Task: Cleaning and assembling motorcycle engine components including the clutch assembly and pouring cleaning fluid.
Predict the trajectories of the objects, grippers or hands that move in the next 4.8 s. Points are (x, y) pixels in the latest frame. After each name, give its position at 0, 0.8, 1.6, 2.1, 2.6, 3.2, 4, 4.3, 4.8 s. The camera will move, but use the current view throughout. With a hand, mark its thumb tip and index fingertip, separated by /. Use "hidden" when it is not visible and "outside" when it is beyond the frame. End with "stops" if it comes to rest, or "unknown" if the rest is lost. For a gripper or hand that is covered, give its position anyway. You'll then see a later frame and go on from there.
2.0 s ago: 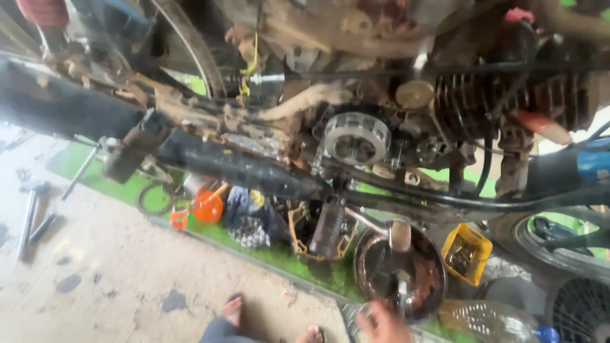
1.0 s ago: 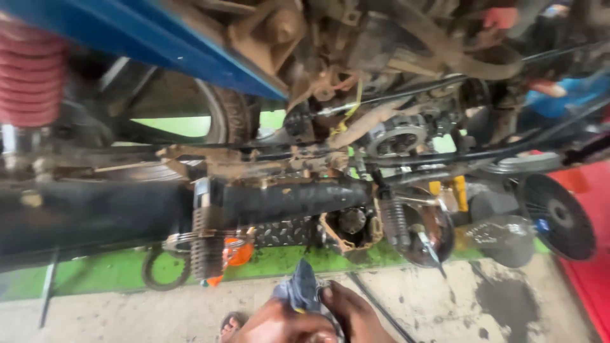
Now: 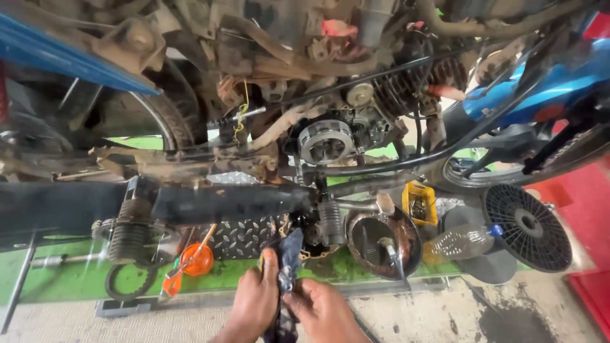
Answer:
blue patterned cloth rag: (286, 269) (239, 284) (124, 178) (135, 176) stops
square metal clutch lifter plate with bearing: hidden (278, 274) (267, 257) (289, 224) (331, 155) (322, 148) stops
left hand: (277, 268)/(269, 277) (187, 287)/(193, 261) (76, 181)/(59, 214) unknown
right hand: (286, 303)/(282, 295) (278, 278)/(283, 277) (285, 253)/(284, 250) (306, 225)/(309, 220) (339, 163)/(342, 155) (334, 153)/(339, 149) (332, 155)/(338, 154) (330, 171)/(329, 160) (331, 175)/(328, 164)

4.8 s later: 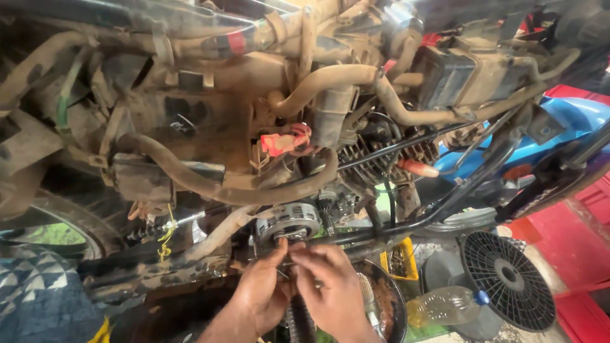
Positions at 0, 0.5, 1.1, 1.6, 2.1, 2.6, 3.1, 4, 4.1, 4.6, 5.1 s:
left hand: (282, 239)/(303, 245) (281, 241)/(298, 250) (279, 241)/(286, 258) (276, 239)/(287, 253) (277, 237)/(291, 250) stops
right hand: (303, 274)/(299, 261) (327, 249)/(319, 240) (300, 249)/(300, 243) (301, 238)/(295, 247) (301, 237)/(297, 246) (305, 236)/(300, 244) stops

